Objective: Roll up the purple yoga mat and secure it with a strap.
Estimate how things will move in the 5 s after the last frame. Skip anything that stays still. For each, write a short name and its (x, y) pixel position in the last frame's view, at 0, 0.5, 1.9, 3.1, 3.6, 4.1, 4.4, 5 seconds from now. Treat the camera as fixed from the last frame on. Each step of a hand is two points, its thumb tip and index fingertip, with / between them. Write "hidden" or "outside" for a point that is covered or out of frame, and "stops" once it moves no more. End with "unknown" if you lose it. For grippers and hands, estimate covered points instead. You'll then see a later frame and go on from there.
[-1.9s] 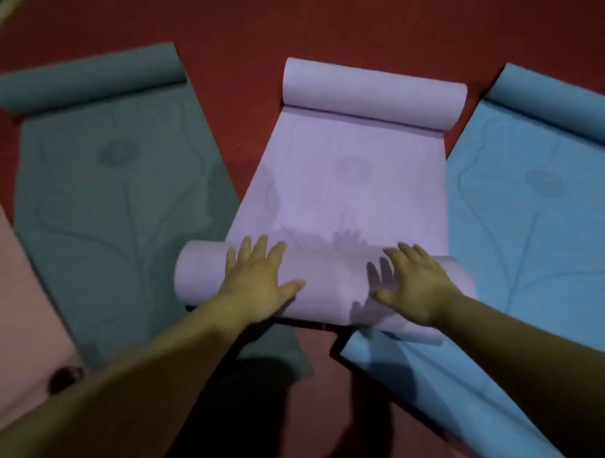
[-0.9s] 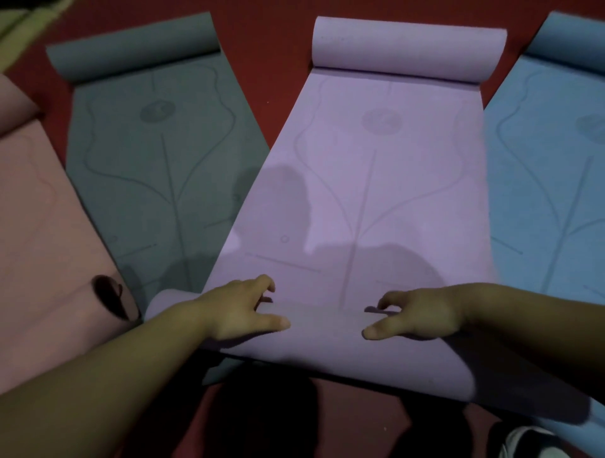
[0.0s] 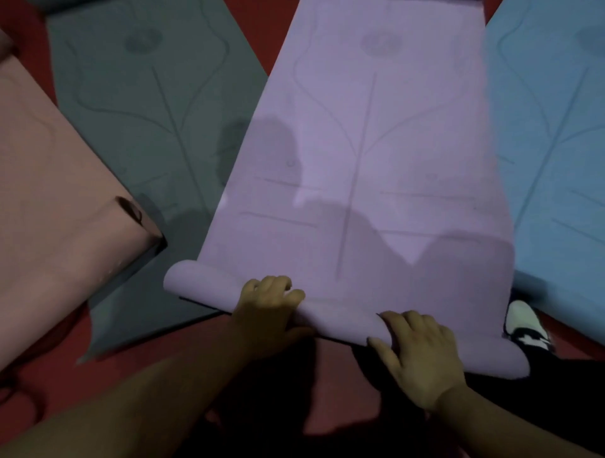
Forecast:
purple yoga mat: (357, 175) (354, 193) (353, 202) stops
left hand: (318, 326)/(292, 304) (308, 326)/(293, 319) (315, 312)/(315, 304) (319, 319)/(322, 307) (317, 323)/(318, 302) (324, 306)/(329, 289) stops
right hand: (375, 341)/(386, 325) (377, 335)/(379, 333) (376, 338)/(365, 320) (374, 342)/(365, 313) (376, 329)/(364, 305) (377, 334)/(366, 301) (373, 329)/(361, 301) (371, 320)/(361, 292)

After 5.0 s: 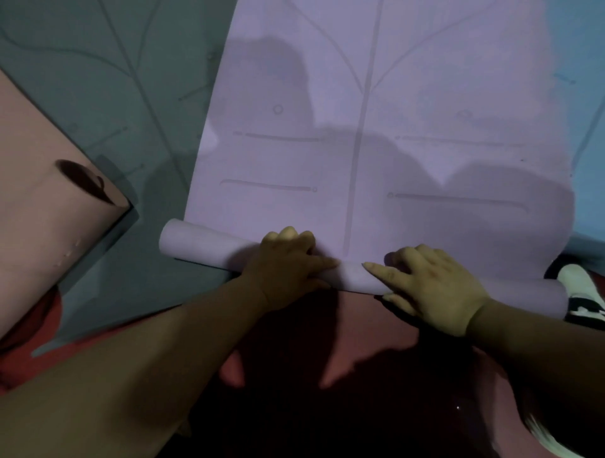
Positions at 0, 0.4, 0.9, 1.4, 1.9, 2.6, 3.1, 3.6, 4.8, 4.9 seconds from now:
purple yoga mat: (360, 144) (362, 139) (363, 138) (363, 134) (364, 128) (381, 65) (475, 48) (454, 93) (437, 105) (433, 105)
left hand: (330, 281)/(331, 262) (328, 282)/(335, 253) (331, 254)/(341, 238) (333, 261)/(335, 243) (324, 260)/(326, 232) (338, 219)/(343, 185) (441, 236)/(450, 196) (417, 259)/(414, 229) (400, 271)/(400, 237) (397, 265)/(395, 237)
right hand: (386, 294)/(373, 261) (387, 287)/(373, 258) (383, 283)/(374, 251) (384, 272)/(374, 242) (384, 261)/(374, 235) (408, 231)/(381, 194) (548, 252)/(503, 207) (504, 267)/(476, 237) (481, 276)/(450, 234) (480, 278)/(452, 236)

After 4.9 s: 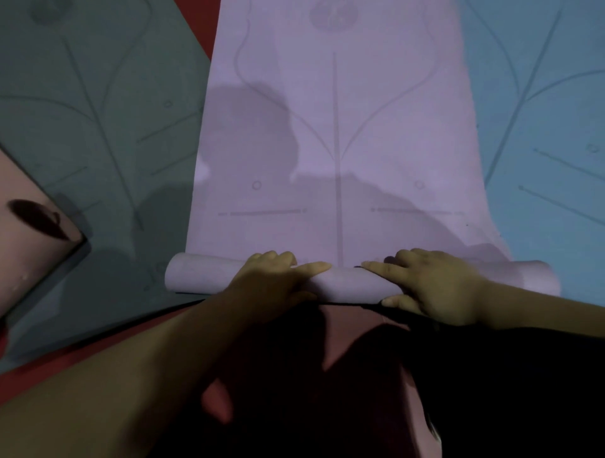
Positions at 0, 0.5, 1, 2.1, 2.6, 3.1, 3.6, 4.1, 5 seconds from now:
purple yoga mat: (338, 151) (339, 149) (340, 145) (337, 145) (330, 168) (330, 170) (330, 165) (330, 159) (333, 150)
left hand: (317, 289)/(320, 263) (312, 295)/(313, 255) (315, 274)/(318, 238) (299, 260)/(310, 219) (297, 291)/(311, 254) (301, 298)/(299, 255) (301, 279)/(304, 241) (304, 279)/(302, 244) (306, 265)/(303, 230)
right hand: (384, 299)/(365, 261) (389, 289)/(370, 251) (392, 284)/(379, 246) (391, 275)/(372, 225) (382, 309)/(364, 258) (382, 299)/(362, 254) (381, 302)/(365, 257) (383, 289)/(372, 237) (387, 280)/(385, 228)

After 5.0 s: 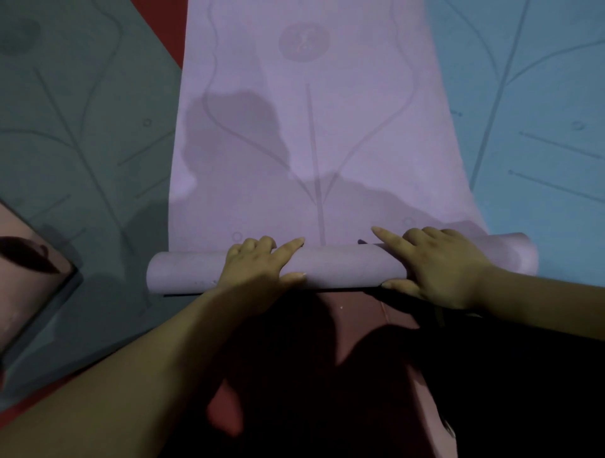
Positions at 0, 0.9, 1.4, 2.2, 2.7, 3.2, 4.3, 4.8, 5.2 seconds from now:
purple yoga mat: (317, 153) (317, 144) (316, 138) (318, 129) (314, 167) (314, 165) (315, 162) (319, 153) (319, 148)
left hand: (302, 272)/(296, 237) (302, 256)/(286, 210) (305, 254)/(293, 209) (301, 244)/(298, 201) (301, 296)/(301, 252) (302, 293)/(295, 250) (310, 280)/(291, 234) (309, 269)/(296, 226) (308, 267)/(293, 226)
right hand: (385, 280)/(378, 227) (390, 263)/(381, 208) (391, 264)/(388, 220) (390, 243)/(379, 188) (391, 297)/(376, 241) (391, 292)/(378, 242) (386, 292)/(379, 236) (387, 274)/(375, 222) (388, 273)/(375, 217)

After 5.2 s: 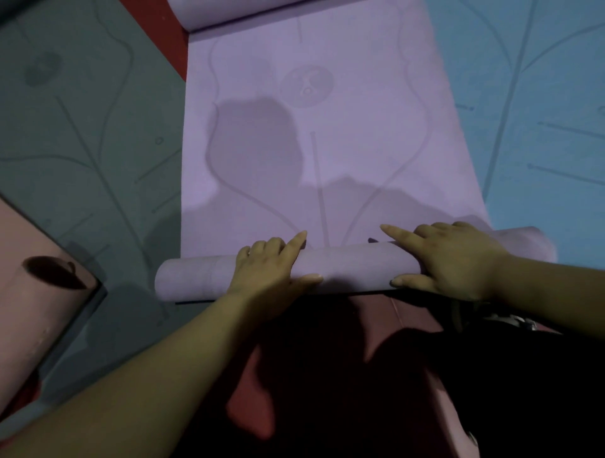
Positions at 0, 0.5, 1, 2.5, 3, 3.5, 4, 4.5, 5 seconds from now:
purple yoga mat: (321, 156) (321, 155) (323, 143) (323, 166) (323, 164) (322, 166) (322, 156) (321, 152) (321, 145)
left hand: (317, 275)/(301, 234) (314, 260)/(307, 228) (317, 270)/(303, 225) (319, 301)/(307, 258) (318, 275)/(309, 247) (327, 286)/(309, 246) (330, 277)/(312, 230) (329, 263)/(316, 221) (331, 268)/(320, 217)
right hand: (397, 279)/(383, 221) (400, 276)/(396, 230) (401, 263)/(390, 210) (410, 295)/(394, 245) (404, 292)/(394, 234) (399, 298)/(399, 244) (397, 265)/(391, 217) (400, 275)/(392, 215) (399, 268)/(387, 204)

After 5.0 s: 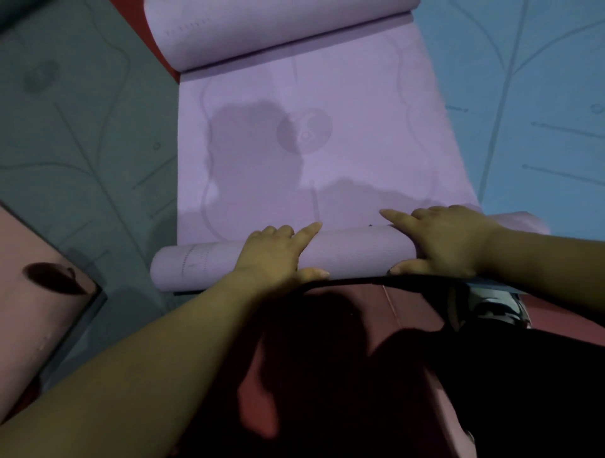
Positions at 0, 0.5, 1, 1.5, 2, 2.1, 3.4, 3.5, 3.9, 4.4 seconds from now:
purple yoga mat: (315, 149) (317, 181) (315, 180) (315, 179) (314, 172) (314, 172) (312, 162) (312, 159) (312, 154) (312, 152)
left hand: (326, 270)/(315, 220) (325, 307)/(320, 258) (326, 299)/(320, 258) (329, 299)/(313, 248) (330, 285)/(316, 243) (329, 288)/(315, 234) (332, 277)/(320, 222) (331, 272)/(315, 213) (329, 272)/(317, 220) (332, 272)/(316, 220)
right hand: (393, 268)/(381, 206) (398, 309)/(385, 245) (397, 323)/(380, 248) (395, 307)/(381, 244) (396, 308)/(380, 240) (395, 302)/(382, 235) (396, 284)/(381, 224) (395, 279)/(380, 221) (396, 277)/(388, 221) (395, 271)/(387, 213)

